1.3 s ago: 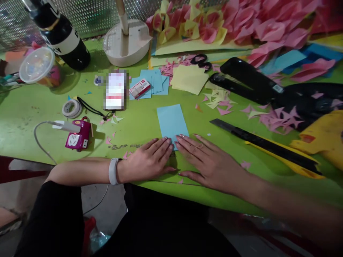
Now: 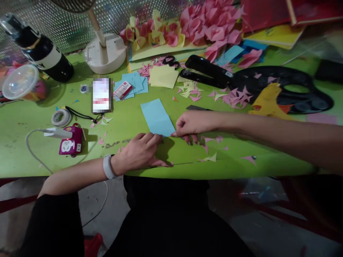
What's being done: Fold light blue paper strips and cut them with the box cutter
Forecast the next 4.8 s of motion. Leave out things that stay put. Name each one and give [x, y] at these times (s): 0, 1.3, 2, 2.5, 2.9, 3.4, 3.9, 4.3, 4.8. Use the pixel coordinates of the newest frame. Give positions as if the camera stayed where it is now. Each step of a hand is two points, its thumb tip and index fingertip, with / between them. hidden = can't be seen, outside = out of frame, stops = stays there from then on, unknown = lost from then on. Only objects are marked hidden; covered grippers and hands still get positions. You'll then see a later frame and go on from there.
light blue paper strip: [158, 118] [157, 120] [160, 120] [161, 120] [164, 115] stops
yellow and black box cutter: [199, 108] hidden [223, 117] [206, 126] [204, 123] [202, 125] [203, 131] [199, 135] [190, 134]
left hand: [169, 171]/[158, 144] [150, 133]/[139, 138] [157, 132]/[154, 124] [156, 132]/[157, 115] [157, 129]/[165, 119] [157, 132]/[167, 122] stops
right hand: [165, 141]/[184, 138] [164, 139]/[183, 137] [222, 120]/[219, 117] [211, 129]/[201, 126] [208, 125]/[196, 121] [207, 128]/[196, 123] [211, 134]/[195, 129] [205, 138]/[191, 132] [198, 141]/[184, 135]

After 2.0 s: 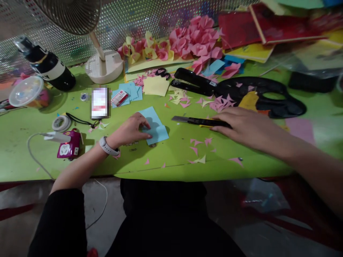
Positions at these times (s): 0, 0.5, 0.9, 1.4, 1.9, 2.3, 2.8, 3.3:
yellow and black box cutter: [209, 122] [194, 130] [192, 127] [190, 129] [191, 135] [187, 138] [179, 138] [207, 123]
left hand: [150, 137]/[148, 129] [150, 136]/[151, 121] [151, 134]/[158, 124] [151, 137]/[160, 127] stops
right hand: [210, 125]/[208, 122] [199, 133]/[192, 131] [197, 129]/[188, 126] [196, 132]/[187, 128] [199, 137]/[186, 134] [194, 141]/[182, 136] [188, 144]/[176, 139] [214, 127]/[205, 119]

